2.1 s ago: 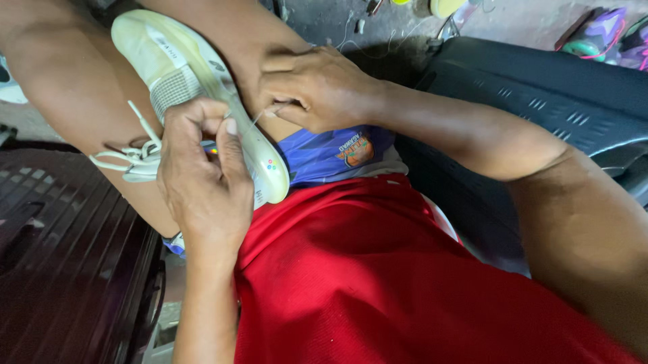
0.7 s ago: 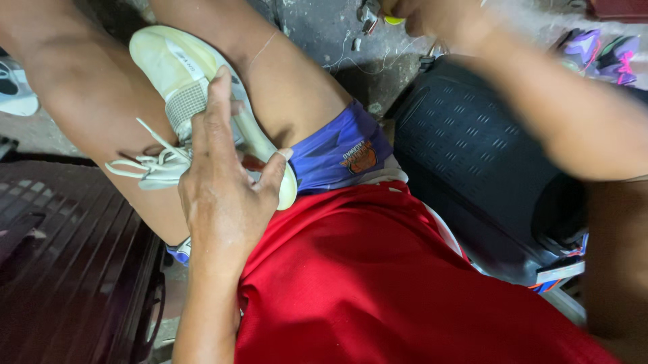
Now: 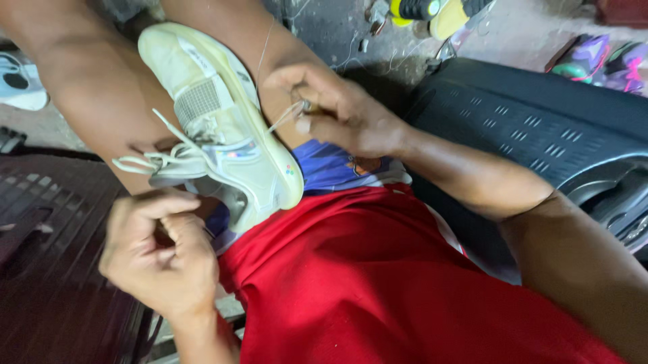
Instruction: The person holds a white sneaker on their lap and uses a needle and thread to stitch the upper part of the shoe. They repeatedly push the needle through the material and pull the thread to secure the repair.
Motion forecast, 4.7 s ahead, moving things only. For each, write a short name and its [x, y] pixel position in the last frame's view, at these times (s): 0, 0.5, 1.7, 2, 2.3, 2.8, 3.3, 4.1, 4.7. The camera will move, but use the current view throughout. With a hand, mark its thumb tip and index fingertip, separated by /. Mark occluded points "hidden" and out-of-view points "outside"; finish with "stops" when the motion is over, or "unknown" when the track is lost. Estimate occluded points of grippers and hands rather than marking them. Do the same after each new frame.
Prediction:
white sneaker: [225, 126] [216, 124] [217, 129] [208, 130] [213, 122] [207, 124] [213, 122] [204, 139] [211, 129]
stitching awl with yellowish handle: [307, 106] [275, 130] [274, 105] [286, 134] [290, 88] [284, 100] [279, 111] [275, 166] [279, 151]
white stitching thread: [283, 117] [262, 128] [264, 130] [268, 139] [269, 127] [256, 75] [261, 50] [258, 70] [258, 70]
left hand: [178, 197]/[193, 185] [202, 190]/[196, 226] [228, 178]/[220, 195] [214, 178]/[205, 207] [230, 174]/[224, 166] [235, 183]/[233, 194] [251, 163]/[242, 153] [242, 200]/[216, 170] [255, 179]/[249, 163]
right hand: [297, 127]/[273, 87] [252, 176]/[235, 120] [268, 154]/[234, 62] [274, 150]/[283, 137] [273, 113]/[277, 118] [213, 131]/[240, 134] [258, 89]/[254, 104] [297, 167]/[264, 155] [291, 149]/[275, 147]

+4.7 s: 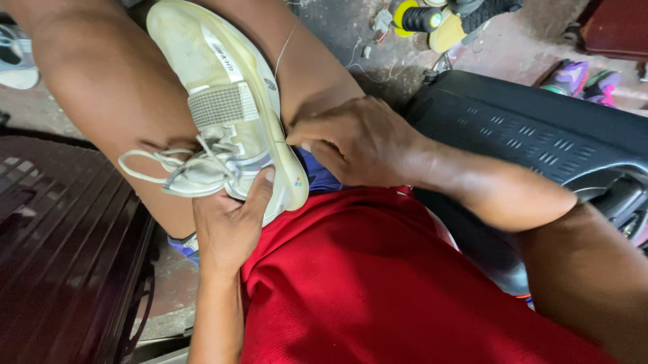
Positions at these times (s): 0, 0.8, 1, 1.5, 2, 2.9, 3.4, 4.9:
white sneaker: [229, 116] [231, 112] [228, 114] [245, 116] [245, 106] [233, 118] stops
stitching awl with yellowish handle: [299, 145] [293, 128] [291, 125] [311, 121] [309, 111] [309, 116] [302, 120] [312, 102]
white stitching thread: [279, 61] [279, 61] [279, 61] [199, 211] [186, 197] [285, 59] [283, 64] [286, 117]
left hand: [269, 173]/[263, 155] [273, 166]/[264, 152] [271, 161]/[263, 146] [168, 255]/[187, 258] [238, 221]/[206, 189] [222, 154]/[236, 167] [237, 156]/[243, 166] [243, 162]/[251, 162]
right hand: [312, 143]/[295, 140] [300, 138]/[295, 135] [282, 133]/[289, 131] [307, 131]/[301, 127] [307, 119]/[305, 120] [295, 130]/[290, 122] [295, 137]/[285, 126] [305, 113]/[320, 95]

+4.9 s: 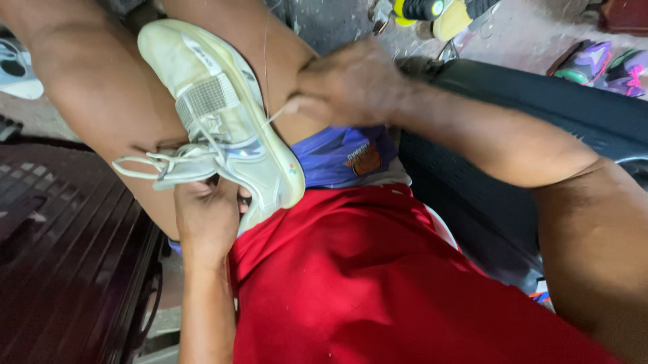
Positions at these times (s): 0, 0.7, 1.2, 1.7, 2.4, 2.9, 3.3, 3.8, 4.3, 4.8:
white sneaker: [223, 121] [220, 105] [229, 103] [221, 107] [239, 115] [253, 135] [245, 131] [239, 127] [238, 122] [232, 113]
stitching awl with yellowish handle: [299, 98] [307, 112] [293, 119] [253, 118] [278, 125] [295, 130] [303, 110] [290, 121] [294, 119] [292, 100]
white stitching thread: [276, 114] [271, 78] [278, 128] [259, 151] [363, 68] [302, 82] [289, 109] [205, 197] [282, 121] [290, 39]
left hand: [234, 161]/[242, 161] [297, 126]/[286, 112] [244, 126]/[233, 108] [287, 149]/[224, 78] [304, 152]/[229, 68] [303, 156]/[251, 88] [223, 211]/[218, 185] [189, 207]/[190, 240] [210, 196]/[193, 173] [229, 164]/[226, 185]
right hand: [291, 109]/[308, 90] [310, 123]/[339, 106] [283, 139]/[272, 96] [274, 155]/[274, 144] [405, 41]/[400, 17] [302, 133]/[274, 115] [289, 136]/[264, 92] [265, 155]/[251, 103] [269, 152]/[246, 85] [272, 146]/[256, 57]

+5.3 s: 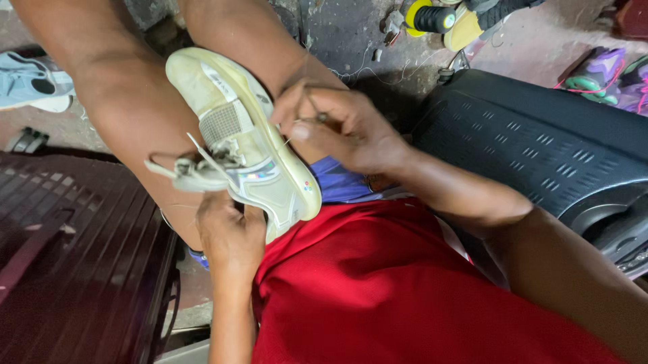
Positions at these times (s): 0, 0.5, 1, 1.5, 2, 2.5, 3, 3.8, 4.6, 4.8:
white sneaker: [241, 140] [237, 156] [240, 149] [228, 170] [226, 172] [244, 163] [271, 137] [260, 146] [240, 133] [236, 131]
stitching awl with yellowish handle: [319, 114] [316, 117] [314, 119] [305, 190] [297, 194] [318, 172] [316, 150] [313, 125] [307, 116] [305, 113]
white stitching thread: [288, 140] [270, 81] [278, 130] [272, 148] [272, 148] [272, 148] hidden hidden [112, 283] [150, 254]
left hand: [253, 189]/[249, 184] [258, 197]/[256, 199] [274, 186]/[272, 184] [272, 228]/[255, 198] [273, 226]/[260, 200] [275, 208]/[273, 194] [296, 184]/[289, 174] [285, 170]/[279, 163] [211, 222]/[193, 211] [217, 230]/[198, 218]
right hand: [291, 133]/[311, 140] [242, 152]/[263, 151] [304, 106]/[295, 117] [319, 194]/[295, 188] [314, 196]/[286, 189] [307, 178]/[290, 173] [314, 138]/[319, 138] [297, 135]/[289, 123] [296, 129]/[294, 122] [296, 128]/[296, 123]

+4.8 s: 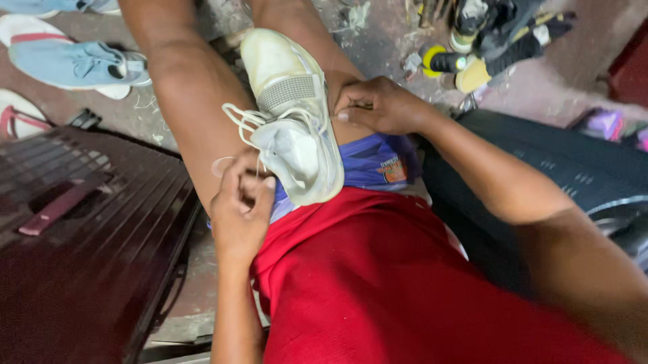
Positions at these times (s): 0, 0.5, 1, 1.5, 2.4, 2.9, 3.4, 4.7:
white sneaker: [292, 113] [290, 110] [287, 116] [291, 116] [288, 116] [288, 116] [283, 120] [280, 126]
white stitching thread: [221, 165] [253, 163] [279, 177] [220, 163] [218, 141] [252, 130] [235, 135] [236, 129]
left hand: [259, 186]/[247, 170] [243, 191]/[237, 173] [262, 179]/[257, 171] [213, 202]/[210, 200] [288, 167]/[277, 151] [263, 177]/[264, 175] [277, 148]/[286, 164] [290, 152]/[287, 145]
right hand: [342, 120]/[342, 118] [340, 117]/[339, 115] [340, 119]/[340, 115] [342, 120]/[341, 116] [338, 117]/[336, 114] [339, 119]/[334, 114] [334, 123]/[330, 118] [335, 128]/[328, 114]

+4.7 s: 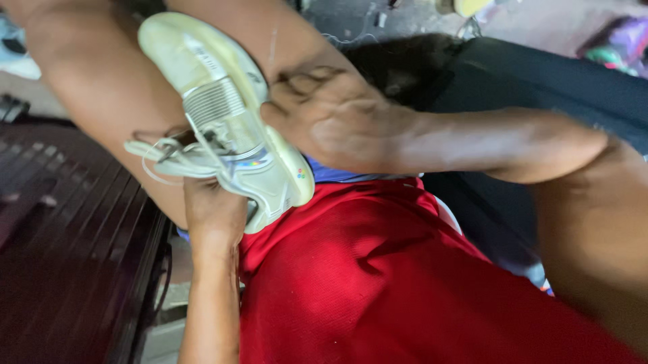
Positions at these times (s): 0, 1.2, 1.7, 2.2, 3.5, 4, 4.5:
white sneaker: [228, 121] [229, 116] [227, 100] [235, 115] [242, 104] [233, 128] [233, 124]
stitching awl with yellowish handle: hidden [323, 93] [329, 95] [335, 98] hidden [308, 91] [294, 114]
white stitching thread: [152, 174] [285, 100] [283, 64] [293, 127] [320, 116] [289, 103] [274, 102]
left hand: [246, 155]/[242, 142] [235, 192]/[214, 184] [288, 121]/[280, 119] [258, 137]/[237, 81] [315, 137]/[229, 38] [173, 224]/[185, 202] [237, 179]/[224, 195]
right hand: [290, 132]/[279, 112] [309, 111]/[333, 89] [309, 130]/[323, 111] [312, 128]/[311, 115] [341, 114]/[317, 65] [300, 114]/[276, 68] [261, 151]/[246, 89]

